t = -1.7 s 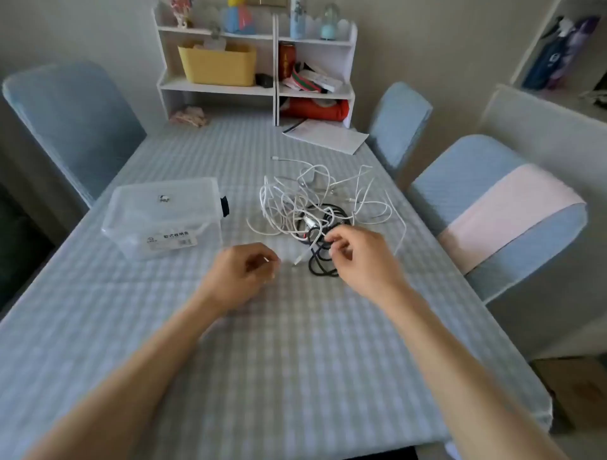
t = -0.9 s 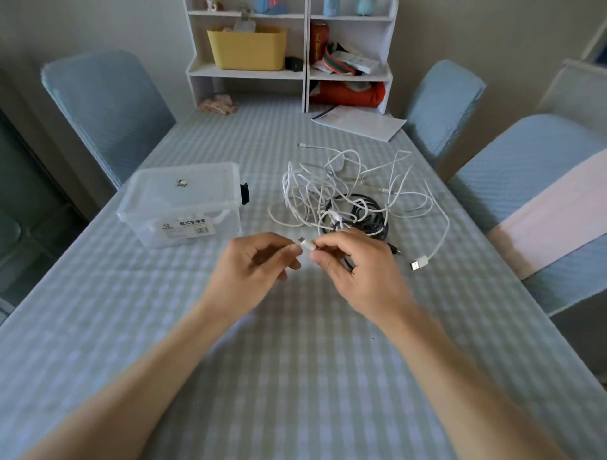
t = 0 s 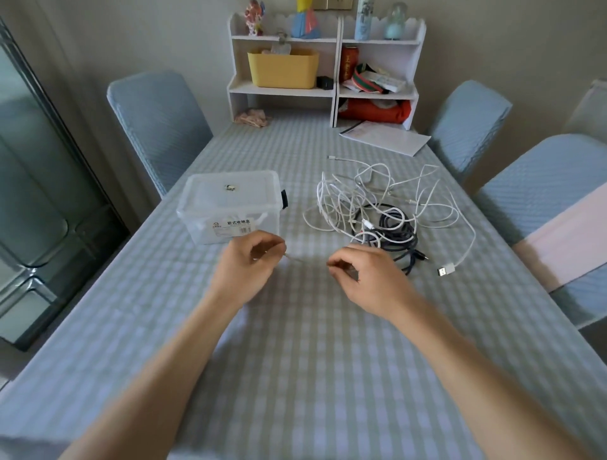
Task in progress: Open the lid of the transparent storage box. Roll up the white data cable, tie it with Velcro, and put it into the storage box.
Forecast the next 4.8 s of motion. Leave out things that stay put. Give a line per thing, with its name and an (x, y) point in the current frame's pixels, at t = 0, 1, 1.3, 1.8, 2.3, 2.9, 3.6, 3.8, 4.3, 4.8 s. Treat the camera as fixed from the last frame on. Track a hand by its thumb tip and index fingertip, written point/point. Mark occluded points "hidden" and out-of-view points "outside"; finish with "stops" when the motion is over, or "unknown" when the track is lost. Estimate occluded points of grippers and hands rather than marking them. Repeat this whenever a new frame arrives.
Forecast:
transparent storage box: (232, 214) (233, 204) (225, 219) (255, 176) (278, 171) (250, 192) (238, 191) (243, 203) (220, 180) (247, 181)
transparent box lid: (230, 193) (227, 166) (193, 190) (167, 211) (244, 246) (234, 253) stops
white and black Velcro straps: hidden hidden hidden hidden (252, 191) (237, 222) (216, 206) (229, 232) (233, 250) (233, 250)
white data cable: (305, 261) (316, 270) stops
left hand: (281, 246)/(287, 246) (191, 191)/(192, 197) (163, 203)/(161, 197) (112, 260)/(138, 230) (187, 274)/(234, 256) (203, 199)/(203, 192) (192, 227)/(184, 214) (197, 239)/(192, 230) (177, 218)/(166, 203) (207, 180)/(202, 175)
right hand: (329, 267)/(326, 267) (269, 186)/(277, 176) (256, 189)/(255, 179) (256, 207)/(252, 209) (285, 211)/(281, 213) (268, 225)/(271, 219) (287, 206)/(287, 199) (291, 214)/(289, 205) (291, 201)/(290, 190) (297, 234)/(289, 227)

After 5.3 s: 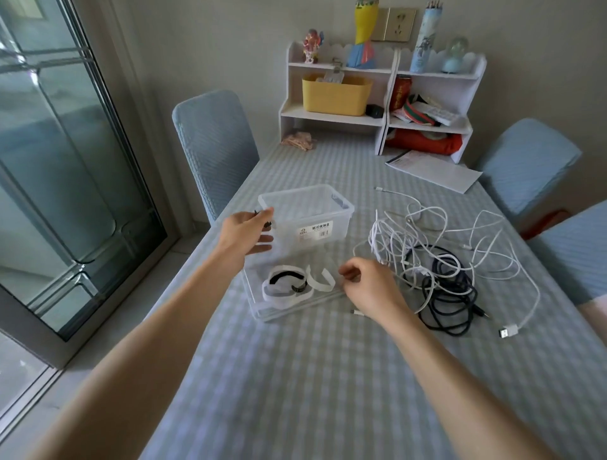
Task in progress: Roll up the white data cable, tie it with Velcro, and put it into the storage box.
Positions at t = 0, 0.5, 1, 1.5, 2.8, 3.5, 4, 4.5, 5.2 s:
white data cable: (360, 313) (360, 313) (389, 313) (397, 306) (400, 318) (395, 327) (374, 327) (411, 335) (377, 394)
left hand: (270, 209)/(269, 220) (272, 235)/(278, 232) (392, 315)/(385, 311) (401, 310)/(402, 311) (388, 301)/(383, 322) (404, 298)/(402, 318) (381, 292)/(375, 299) (440, 361)/(420, 337) (419, 396)/(421, 396)
right hand: (349, 282)/(338, 274) (342, 285)/(340, 279) (398, 319)/(394, 316) (406, 307)/(405, 316) (425, 329)/(433, 339) (435, 342)/(428, 313) (447, 342)/(466, 359) (440, 345)/(463, 363) (436, 336)/(455, 357)

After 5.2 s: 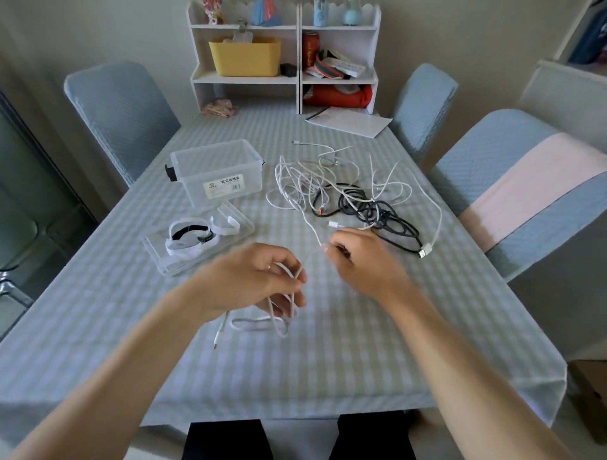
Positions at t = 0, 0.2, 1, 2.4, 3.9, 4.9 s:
white data cable: (283, 302) (298, 304) (281, 344) (315, 295) (312, 230) (291, 288)
left hand: (299, 283)/(303, 283) (309, 285)/(312, 281) (313, 273)/(304, 282) (308, 229)/(310, 234) (295, 218)/(285, 235) (315, 241)/(313, 259)
right hand: (328, 244)/(343, 258) (328, 244)/(340, 257) (317, 257)/(334, 270) (326, 238)/(327, 245) (333, 237)/(340, 250) (333, 241)/(342, 253)

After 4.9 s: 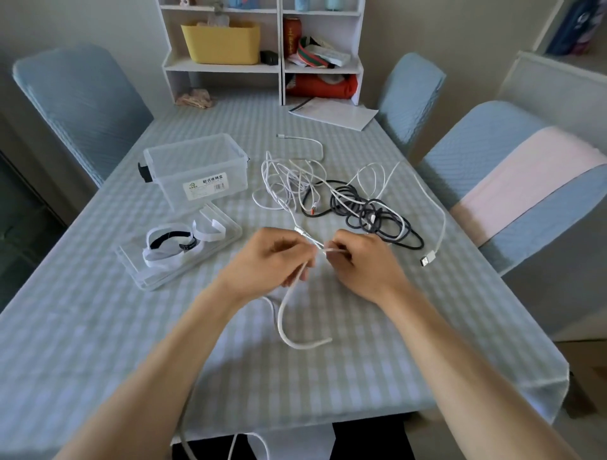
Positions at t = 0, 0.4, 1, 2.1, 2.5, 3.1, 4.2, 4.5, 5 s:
white data cable: (287, 299) (246, 262) (269, 263) (306, 282) (255, 295) (241, 308) (280, 253) (277, 269) (271, 262)
left hand: (311, 247)/(311, 267) (252, 205)/(255, 221) (311, 301)/(308, 281) (298, 269)/(285, 293) (287, 235)/(285, 251) (265, 237)/(272, 242) (289, 252)/(281, 259) (274, 287)/(266, 290) (279, 247)/(280, 255)
right hand: (330, 245)/(339, 257) (358, 224)/(377, 245) (336, 228)/(333, 240) (354, 223)/(343, 230) (297, 222)/(287, 230) (314, 240)/(298, 248) (326, 219)/(324, 223) (338, 216)/(345, 214) (317, 224)/(312, 220)

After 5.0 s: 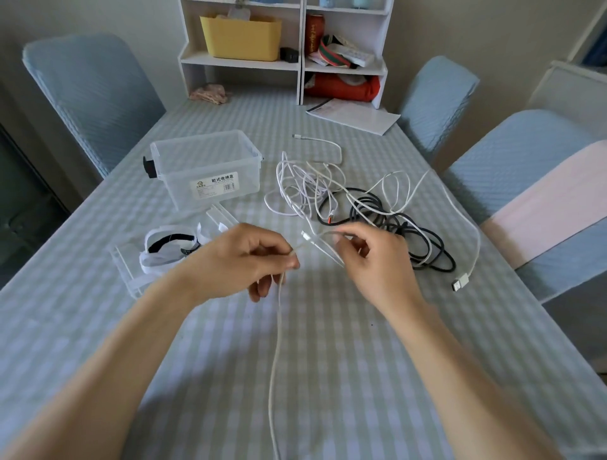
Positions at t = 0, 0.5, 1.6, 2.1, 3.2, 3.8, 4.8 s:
white data cable: (282, 277) (276, 269) (295, 249) (282, 249) (292, 226) (286, 231) (289, 250)
left hand: (292, 261)/(293, 270) (279, 246)/(279, 255) (287, 225)/(287, 219) (271, 216)/(269, 209) (266, 225)/(265, 210) (261, 209)/(257, 192) (266, 201)/(284, 215)
right hand: (336, 236)/(330, 231) (364, 212)/(361, 232) (300, 266)/(300, 251) (286, 287)/(282, 283) (351, 215)/(339, 213) (305, 223)/(305, 233) (296, 236)/(300, 255)

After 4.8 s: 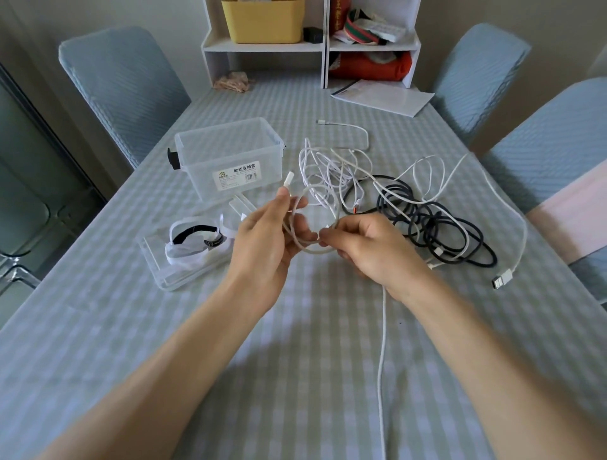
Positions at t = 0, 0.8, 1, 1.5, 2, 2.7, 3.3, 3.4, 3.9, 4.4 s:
white data cable: (311, 242) (261, 223) (298, 227) (315, 241) (319, 268) (308, 272) (305, 259) (304, 262) stops
left hand: (287, 191)/(306, 206) (217, 167)/(231, 184) (263, 183)/(272, 205) (303, 209)/(290, 227) (314, 233)/(314, 244) (315, 247)/(311, 261) (290, 207)/(312, 228) (286, 200)/(309, 224) (290, 207)/(303, 233) (304, 220)/(306, 251)
right hand: (318, 228)/(323, 248) (371, 205)/(383, 218) (359, 195)/(360, 207) (328, 196)/(343, 237) (330, 236)/(334, 225) (317, 250)/(319, 244) (324, 241)/(325, 246) (324, 246)/(320, 249) (324, 251)/(327, 258) (330, 237)/(352, 246)

